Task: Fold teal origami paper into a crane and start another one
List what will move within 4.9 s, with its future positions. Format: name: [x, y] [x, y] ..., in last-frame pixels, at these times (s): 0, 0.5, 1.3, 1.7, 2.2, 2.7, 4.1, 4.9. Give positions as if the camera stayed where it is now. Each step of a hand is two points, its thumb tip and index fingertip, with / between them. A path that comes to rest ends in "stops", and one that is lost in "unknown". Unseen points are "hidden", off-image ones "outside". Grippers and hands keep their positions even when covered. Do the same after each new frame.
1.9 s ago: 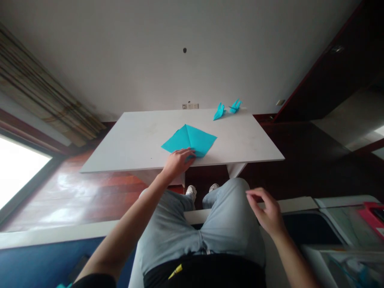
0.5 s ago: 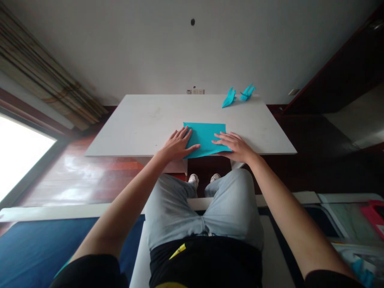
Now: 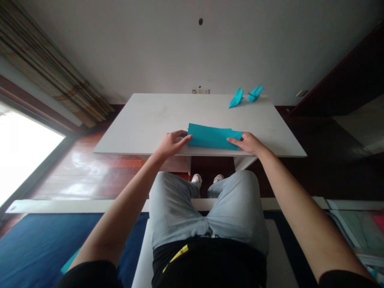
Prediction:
teal sheet of origami paper: [212, 137] [211, 140] [212, 128] [210, 127] [210, 124] [210, 123] [212, 121] [211, 119]
left hand: [192, 136]/[191, 137] [210, 145]/[203, 131] [215, 112]/[211, 115] [213, 106]/[210, 117] [213, 105]/[207, 119] [211, 103]/[210, 106] stops

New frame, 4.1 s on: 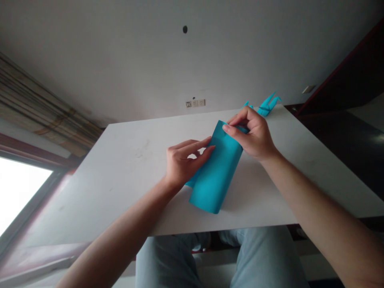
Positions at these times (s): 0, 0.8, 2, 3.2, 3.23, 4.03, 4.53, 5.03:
teal sheet of origami paper: [217, 168] [215, 164] [217, 154] [216, 154] [216, 154] [211, 145] [216, 147] [218, 167]
left hand: [216, 148]/[214, 142] [215, 142]/[209, 139] [212, 146]/[210, 139] [210, 141]/[209, 142] [211, 141]/[209, 143] [205, 133]/[200, 137] [210, 135]/[203, 144] [208, 132]/[199, 147]
right hand: [217, 130]/[231, 127] [222, 127]/[231, 119] [225, 120]/[232, 114] [224, 120]/[232, 114] [224, 120]/[232, 114] [218, 125]/[224, 124] [223, 117]/[228, 122] unknown

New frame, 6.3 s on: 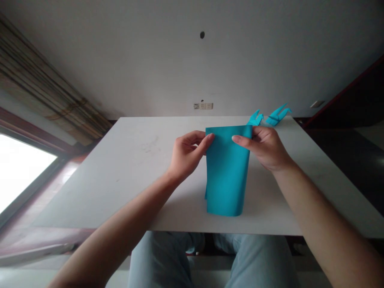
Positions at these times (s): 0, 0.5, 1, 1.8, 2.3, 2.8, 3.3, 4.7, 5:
teal sheet of origami paper: [227, 170] [226, 170] [226, 170] [224, 168] [225, 169] [221, 164] [219, 155] [258, 136] [246, 126]
left hand: [220, 134]/[211, 146] [222, 134]/[208, 147] [221, 135]/[208, 147] [224, 138]/[205, 152] [224, 137]/[204, 152] [220, 131]/[199, 146] [215, 125]/[196, 143] [216, 140]/[212, 143] [216, 134]/[207, 141]
right hand: [227, 138]/[237, 144] [226, 139]/[236, 145] [226, 139]/[236, 144] [233, 128]/[251, 145] [242, 118]/[244, 137] unknown

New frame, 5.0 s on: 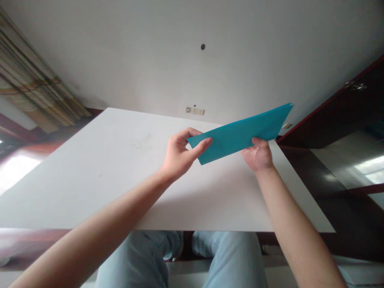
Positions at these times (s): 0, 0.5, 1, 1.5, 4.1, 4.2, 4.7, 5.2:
teal sheet of origami paper: [239, 135] [235, 134] [234, 133] [235, 132] [232, 117] [228, 111] [229, 100] [223, 98]
left hand: [215, 138]/[204, 144] [210, 134]/[203, 135] [210, 135]/[203, 133] [212, 146]/[204, 142] [208, 136]/[198, 141] [207, 134]/[197, 139] [205, 131]/[195, 136] [204, 129]/[194, 135]
right hand: [247, 137]/[249, 127] [245, 136]/[252, 117] [244, 134]/[251, 125] [246, 125]/[250, 128] [234, 132]/[235, 142] [239, 130]/[236, 138] [231, 135]/[231, 139] [226, 140]/[225, 144]

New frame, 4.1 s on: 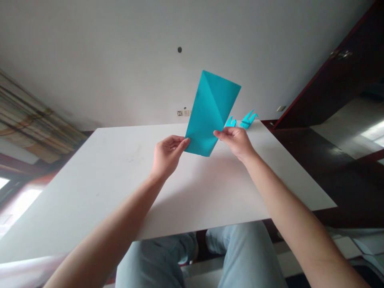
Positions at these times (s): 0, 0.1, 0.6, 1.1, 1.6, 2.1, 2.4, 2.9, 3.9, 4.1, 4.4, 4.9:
teal sheet of origami paper: [211, 114] [206, 109] [202, 99] [197, 98] [203, 107] [195, 177] [202, 185] [201, 184] [199, 184] [200, 186] [200, 184] [199, 182]
left hand: [191, 137]/[185, 143] [189, 136]/[183, 142] [186, 133]/[180, 140] [184, 132]/[178, 138] [188, 135]/[183, 141] [178, 172]/[173, 171] [195, 222]/[197, 200] [190, 229]/[195, 196] [197, 228]/[180, 190] [194, 226]/[179, 191] [195, 229]/[179, 191] [232, 225]/[211, 186]
right hand: [215, 128]/[222, 137] [219, 125]/[221, 133] [213, 132]/[217, 135] [208, 138]/[212, 141] [202, 149]/[210, 154] [209, 186]/[202, 173] [195, 220]/[182, 198] [194, 228]/[192, 194] [223, 205]/[216, 181] [198, 218]/[195, 188] [196, 216]/[194, 188] [223, 205]/[217, 181]

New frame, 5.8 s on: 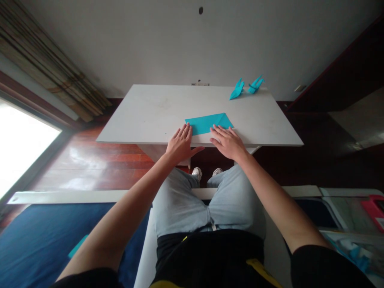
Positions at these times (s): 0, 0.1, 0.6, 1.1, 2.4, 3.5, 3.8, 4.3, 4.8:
teal sheet of origami paper: [208, 124] [208, 124] [208, 123] [207, 127] [206, 88] [211, 92] [210, 101] [210, 88] [208, 89]
left hand: [201, 146]/[191, 126] [202, 146]/[192, 126] [209, 146]/[198, 128] [205, 132]/[201, 119] [202, 88]/[197, 94] [205, 92]/[199, 93] [203, 87]/[199, 92] [210, 88]/[205, 94] [207, 87]/[199, 95]
right hand: [211, 139]/[209, 129] [220, 137]/[216, 129] [225, 137]/[223, 128] [218, 149]/[215, 140] [219, 91]/[218, 96] [218, 91]/[221, 94] [219, 91]/[221, 94] [221, 84]/[222, 90] [219, 90]/[223, 83]

